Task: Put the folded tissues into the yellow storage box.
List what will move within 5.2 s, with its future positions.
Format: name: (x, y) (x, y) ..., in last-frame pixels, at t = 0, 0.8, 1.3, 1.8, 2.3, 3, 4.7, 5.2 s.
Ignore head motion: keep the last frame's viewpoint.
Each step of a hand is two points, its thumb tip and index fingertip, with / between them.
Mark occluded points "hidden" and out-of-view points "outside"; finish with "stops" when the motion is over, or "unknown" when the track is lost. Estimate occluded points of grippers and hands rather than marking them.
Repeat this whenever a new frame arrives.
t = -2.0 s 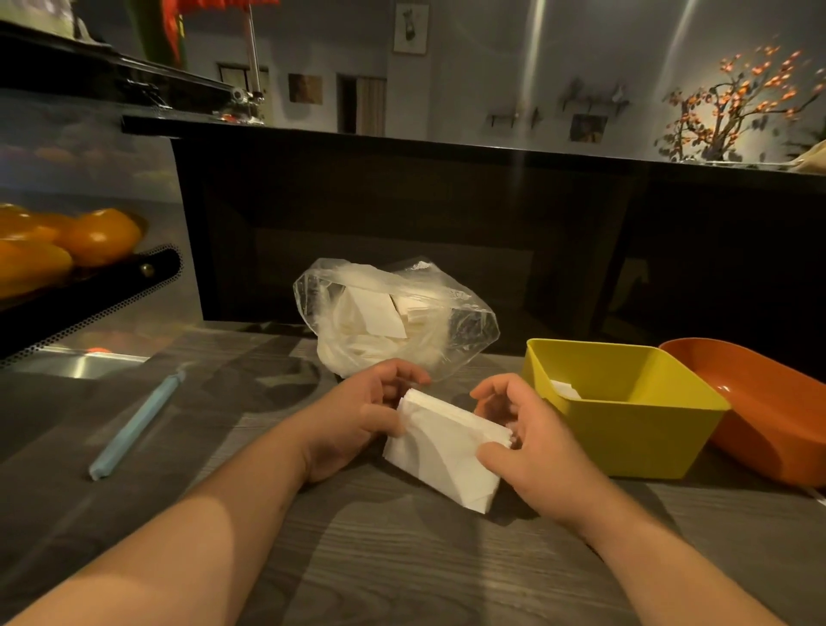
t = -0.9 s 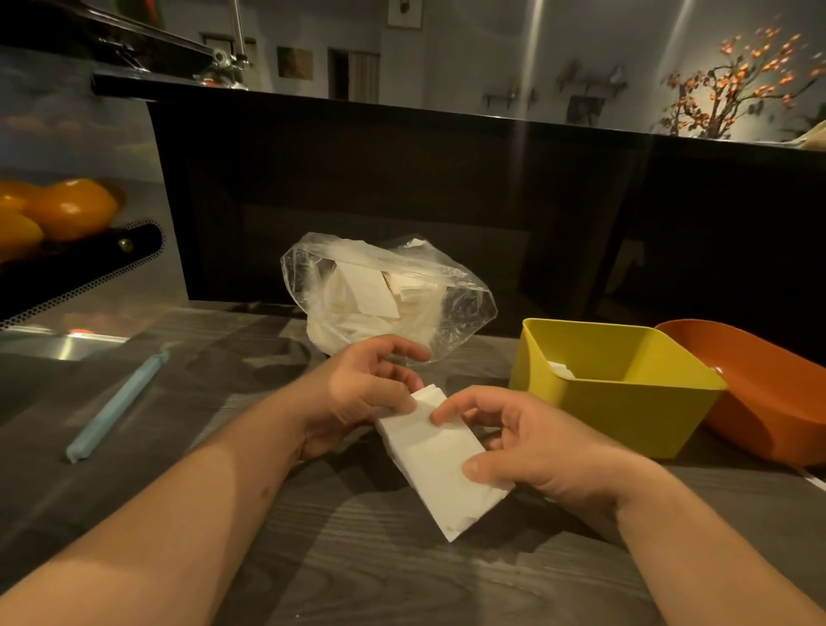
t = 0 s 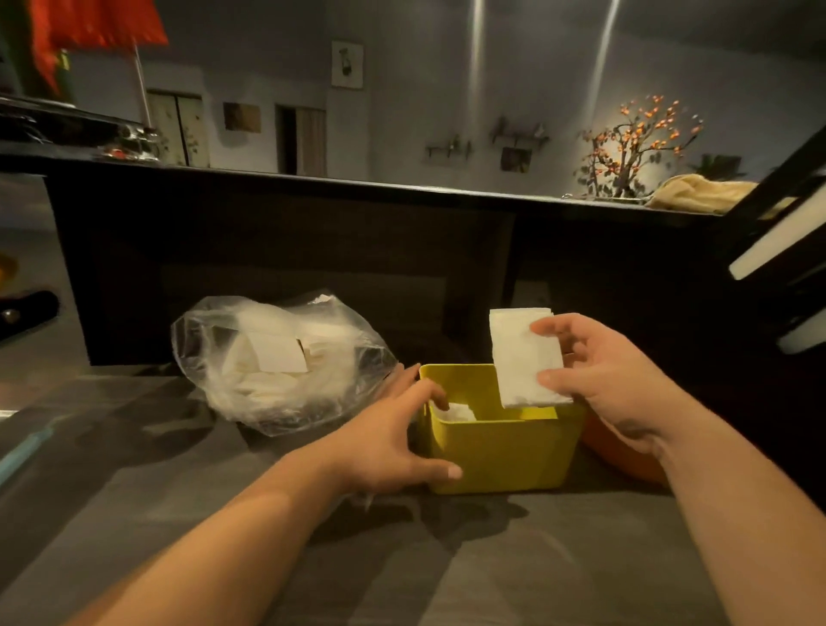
yellow storage box: (501, 436) (452, 473) (453, 472) (449, 472) (443, 470) (442, 469) (491, 415) (491, 415)
clear plastic bag of tissues: (280, 363) (280, 363) (280, 363) (280, 363) (280, 363) (280, 363) (247, 338) (235, 343)
stack of folded white tissues: (528, 358) (457, 425) (463, 443) (453, 431) (455, 440) (446, 445) (499, 402) (499, 402)
left hand: (466, 470)/(459, 409) (425, 522)/(408, 425) (427, 521)/(408, 429) (422, 521)/(408, 426) (421, 517)/(405, 427) (415, 515)/(404, 428) (290, 367)/(290, 398) (294, 370)/(291, 401)
right hand: (532, 378)/(529, 324) (489, 447)/(449, 413) (483, 432)/(466, 429) (495, 457)/(450, 418) (485, 433)/(473, 429) (451, 449)/(430, 455) (250, 335)/(263, 326) (268, 330)/(275, 315)

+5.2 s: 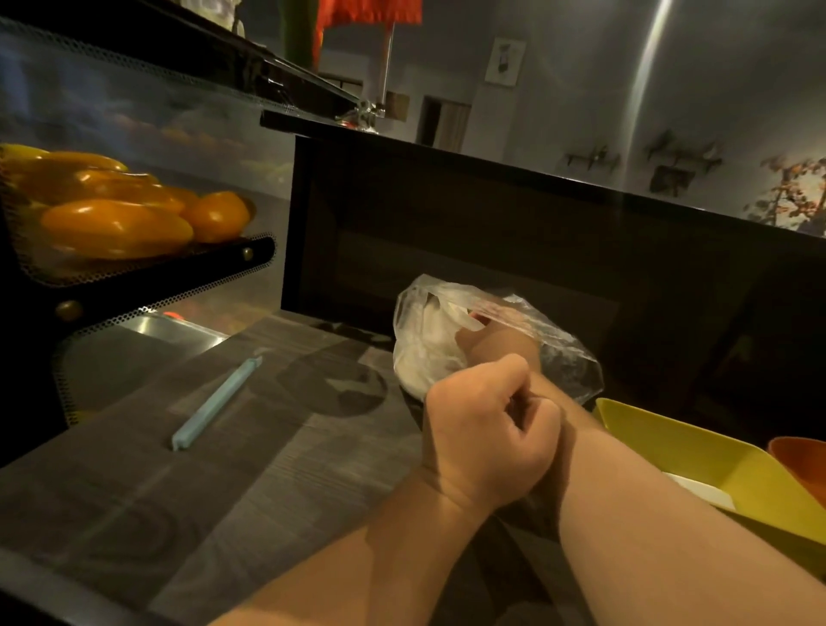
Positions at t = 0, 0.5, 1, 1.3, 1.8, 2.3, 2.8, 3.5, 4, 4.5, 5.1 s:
clear plastic bag of tissues: (484, 333) (466, 325) (492, 350) stops
stack of folded white tissues: hidden (566, 361) (603, 407) (592, 442) (574, 485) (563, 458) (559, 462) (560, 466) (559, 467) (558, 466) (554, 461)
left hand: (537, 378)/(523, 409) (510, 358)/(518, 375) (551, 419)/(528, 338) (575, 474)/(572, 409) (545, 500)/(567, 431) (538, 480)/(544, 428) (526, 475)/(547, 414) (530, 474)/(550, 419) (535, 475)/(548, 431) (539, 470)/(562, 425) (521, 468)/(546, 411)
right hand: (459, 319)/(462, 305) (553, 363)/(562, 357) (629, 412)/(633, 395) (607, 454)/(615, 444) (596, 477)/(581, 470) (586, 482)/(596, 428) (574, 480)/(581, 428) (574, 481)/(576, 433) (571, 476)/(584, 425) (573, 473)/(564, 418) (567, 473)/(573, 417)

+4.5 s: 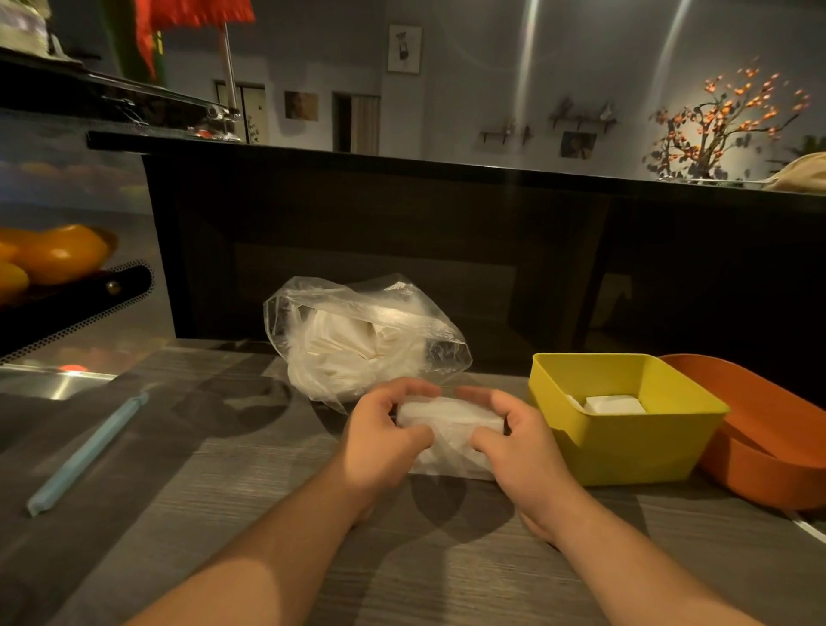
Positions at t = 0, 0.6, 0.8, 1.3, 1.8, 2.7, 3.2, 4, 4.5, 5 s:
yellow storage box: (625, 419) (625, 419) (625, 419) (625, 419) (625, 419) (625, 419) (625, 419) (625, 419) (652, 435) (589, 479)
stack of folded white tissues: (449, 435) (447, 431) (449, 432) (451, 452) (459, 477) (467, 494) (470, 487) (550, 403) (651, 361) (549, 402)
left hand: (428, 443)/(445, 395) (418, 445)/(433, 385) (412, 445)/(430, 387) (417, 444)/(439, 389) (423, 446)/(436, 388) (442, 464)/(456, 394) (432, 454)/(453, 385) (477, 364)/(496, 364) (609, 458)/(579, 391) (545, 525)/(496, 396)
right hand: (468, 438)/(452, 388) (461, 438)/(456, 386) (464, 429)/(462, 386) (479, 451)/(467, 417) (489, 497)/(460, 412) (490, 521)/(434, 441) (490, 514)/(433, 438) (573, 453)/(537, 351) (660, 394)/(640, 322) (565, 436)/(529, 360)

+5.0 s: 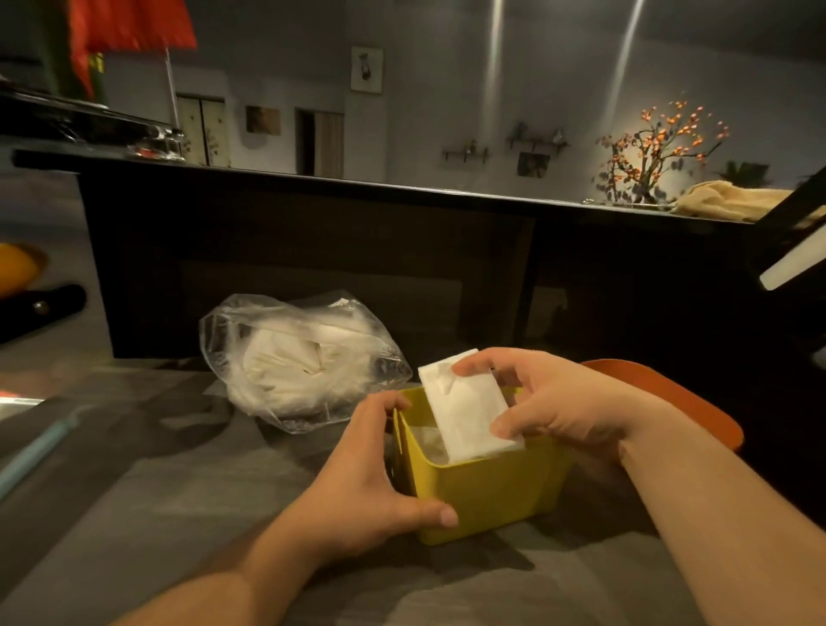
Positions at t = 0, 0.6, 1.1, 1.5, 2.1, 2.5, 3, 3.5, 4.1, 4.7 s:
yellow storage box: (485, 472) (475, 469) (477, 467) (477, 466) (478, 453) (481, 426) (489, 419) stops
clear plastic bag of tissues: (302, 360) (302, 360) (302, 360) (302, 360) (302, 360) (302, 360) (297, 351) (281, 370) (307, 382) (316, 379)
stack of folded white tissues: (469, 407) (442, 432) (441, 436) (438, 434) (441, 426) (443, 393) stops
left hand: (460, 520)/(420, 403) (458, 522)/(411, 393) (458, 519)/(413, 391) (453, 515)/(411, 390) (463, 492)/(418, 375) (431, 447)/(416, 409) (319, 415)/(329, 391) (299, 400)/(294, 347) (324, 381)/(316, 393) (317, 386)/(318, 377)
right hand: (483, 437)/(452, 369) (462, 473)/(426, 417) (463, 473)/(433, 424) (445, 482)/(420, 426) (440, 455)/(417, 420) (445, 417)/(429, 375) (315, 394)/(306, 371) (314, 419)/(318, 403) (325, 393)/(347, 354) (320, 386)/(352, 311)

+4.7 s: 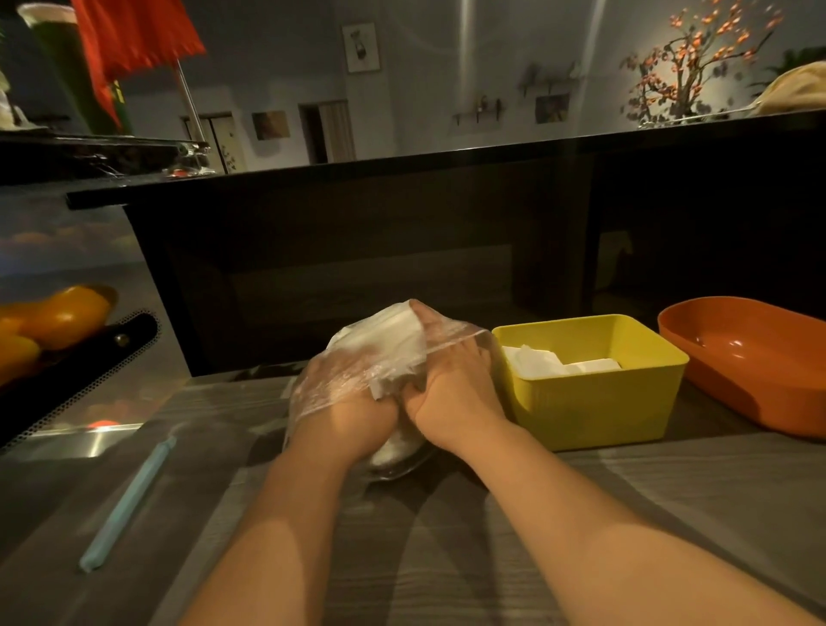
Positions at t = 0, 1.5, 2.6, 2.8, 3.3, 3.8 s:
clear plastic bag of tissues: (390, 368) (394, 389) (383, 369) stops
loose stack of white tissues: hidden (334, 337) (317, 339) (320, 346) (395, 381) (339, 357)
small bunch of white tissues: hidden (403, 339) (417, 357) (449, 335) (419, 303) hidden
left hand: (391, 374)/(389, 365) (281, 328)/(325, 322) (286, 309)/(320, 299) (275, 300)/(325, 299) (364, 320)/(424, 331) (328, 308)/(366, 312)
right hand: (394, 375)/(413, 292) (411, 352)/(408, 347) (444, 334)/(433, 355) (480, 307)/(473, 306) (430, 325)/(421, 315) (399, 357)/(398, 330)

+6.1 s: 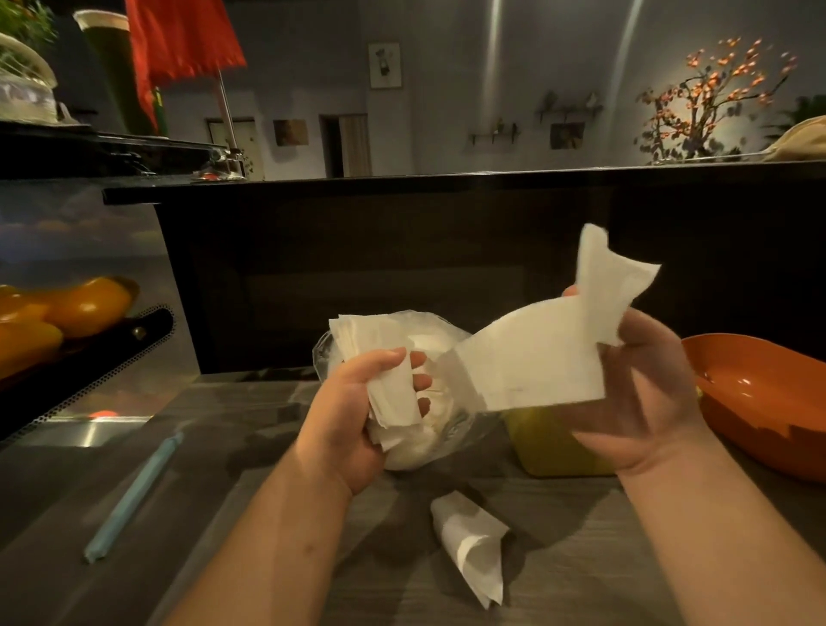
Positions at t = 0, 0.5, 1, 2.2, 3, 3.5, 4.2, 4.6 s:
loose stack of white tissues: (382, 374) (463, 436) (451, 437) (468, 453) (474, 431) (458, 406) (442, 395) (453, 401)
unfolded white tissue: hidden (533, 422) (535, 411) (500, 371) (602, 358) (574, 391) (534, 439) (580, 422)
left hand: (407, 357)/(429, 361) (507, 412)/(520, 416) (479, 410)/(540, 408) (488, 419)/(507, 396) (481, 416)/(487, 399) (455, 400)/(453, 364) (455, 382)/(429, 343) (418, 340)/(453, 348)

